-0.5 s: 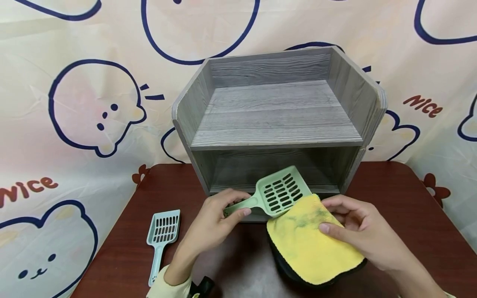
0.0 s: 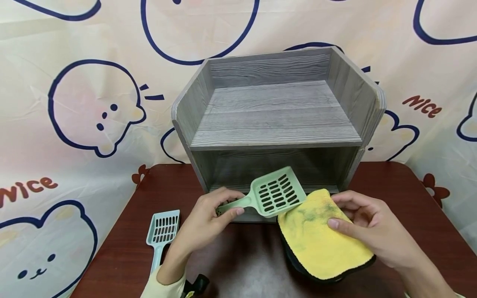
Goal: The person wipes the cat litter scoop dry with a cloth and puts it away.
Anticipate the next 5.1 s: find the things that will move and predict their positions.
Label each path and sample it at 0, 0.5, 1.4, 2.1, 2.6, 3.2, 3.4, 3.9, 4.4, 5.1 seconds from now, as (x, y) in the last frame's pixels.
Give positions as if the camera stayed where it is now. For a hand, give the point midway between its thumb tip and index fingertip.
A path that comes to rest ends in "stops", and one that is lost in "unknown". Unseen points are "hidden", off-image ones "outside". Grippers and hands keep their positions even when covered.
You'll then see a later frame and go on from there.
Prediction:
green litter scoop: (270, 195) (275, 195) (276, 194) (275, 196) (281, 197) (282, 196) (276, 196) (254, 198) (236, 185) (238, 172)
yellow cloth with dark backing: (324, 236) (322, 236) (315, 240) (325, 235) (318, 243) (311, 246) (313, 244) (334, 248) (343, 252) (349, 255)
left hand: (241, 206) (247, 207) (249, 207) (246, 207) (253, 208) (253, 211) (247, 212) (224, 216) (201, 205) (196, 186)
right hand: (324, 213) (318, 213) (313, 218) (322, 213) (311, 220) (306, 223) (310, 220) (333, 222) (342, 225) (348, 227)

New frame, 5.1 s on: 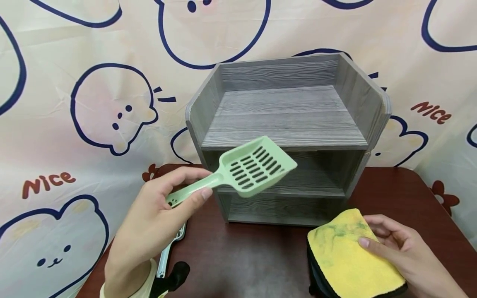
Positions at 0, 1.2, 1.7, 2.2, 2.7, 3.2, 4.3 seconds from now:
green litter scoop: (247, 171) (250, 106) (253, 109) stops
light blue litter scoop: (174, 240) (174, 240) (174, 240) (174, 240) (174, 240) (174, 240) (174, 228)
left hand: (208, 182) (232, 117) (235, 116) (235, 119) (210, 150) (186, 186) (162, 237)

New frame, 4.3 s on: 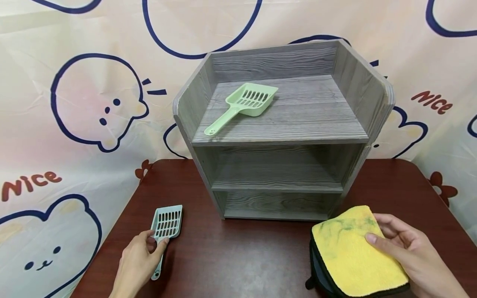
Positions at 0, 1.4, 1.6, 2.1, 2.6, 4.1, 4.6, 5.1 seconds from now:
light blue litter scoop: (165, 228) (172, 232) (175, 233) (197, 237) (224, 233) (275, 212) (273, 212) (270, 223)
yellow cloth with dark backing: (358, 252) (359, 254) (359, 254) (357, 251) (353, 249) (340, 234) (347, 228) (358, 224)
left hand: (155, 236) (151, 254) (151, 252) (170, 253) (195, 245) (243, 218) (242, 217) (240, 224)
right hand: (360, 226) (361, 227) (362, 227) (360, 225) (356, 222) (342, 207) (350, 200) (369, 193)

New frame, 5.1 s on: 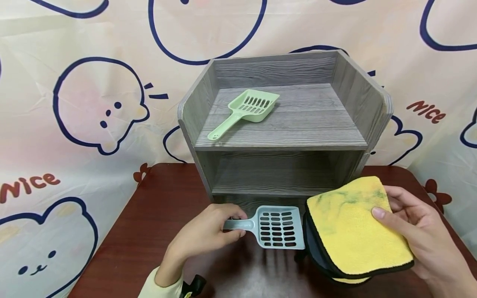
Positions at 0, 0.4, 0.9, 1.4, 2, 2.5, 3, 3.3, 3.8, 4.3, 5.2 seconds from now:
light blue litter scoop: (271, 227) (274, 223) (279, 224) (276, 214) (278, 217) (287, 219) (288, 222) (284, 217) (286, 217) stops
yellow cloth with dark backing: (358, 228) (358, 226) (352, 229) (337, 227) (325, 230) (323, 239) (320, 240) (326, 234) (335, 230) (325, 235) (329, 235)
left hand: (240, 228) (245, 226) (255, 228) (255, 222) (260, 226) (268, 229) (272, 230) (265, 226) stops
right hand: (368, 199) (370, 196) (365, 197) (347, 199) (329, 207) (317, 216) (314, 220) (329, 213) (339, 210) (325, 215) (332, 214)

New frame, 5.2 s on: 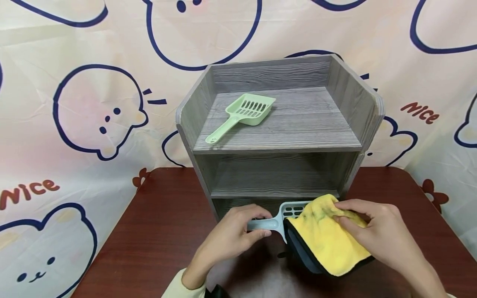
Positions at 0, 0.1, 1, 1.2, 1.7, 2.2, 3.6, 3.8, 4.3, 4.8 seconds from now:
light blue litter scoop: (285, 218) (283, 218) (288, 219) (290, 222) (290, 221) (286, 219) (285, 222) (284, 221) (275, 217) (275, 215)
yellow cloth with dark backing: (326, 235) (332, 233) (325, 235) (320, 240) (327, 237) (336, 231) (334, 232) (345, 227) (360, 223) (362, 222)
left hand: (267, 228) (264, 226) (271, 228) (274, 230) (272, 229) (264, 225) (263, 227) (257, 225) (245, 220) (243, 218)
right hand: (330, 214) (336, 212) (322, 214) (312, 219) (323, 215) (338, 210) (335, 210) (351, 206) (367, 202) (363, 200)

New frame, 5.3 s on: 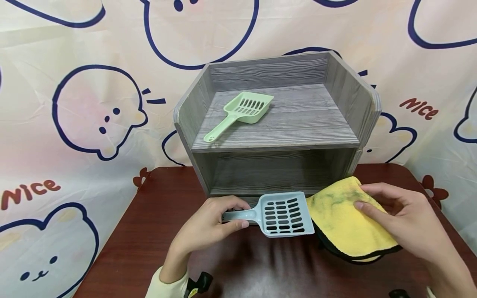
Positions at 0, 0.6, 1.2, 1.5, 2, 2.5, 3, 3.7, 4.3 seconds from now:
light blue litter scoop: (278, 215) (285, 219) (287, 222) (285, 221) (286, 220) (286, 218) (290, 212) (296, 209) (285, 210)
yellow cloth with dark backing: (352, 219) (346, 223) (341, 225) (339, 224) (334, 228) (332, 227) (317, 235) (309, 241) (330, 228)
left hand: (245, 219) (251, 224) (254, 226) (253, 224) (253, 223) (253, 221) (257, 217) (263, 216) (252, 217)
right hand: (350, 198) (339, 203) (332, 204) (331, 203) (327, 203) (325, 202) (315, 202) (311, 203) (328, 195)

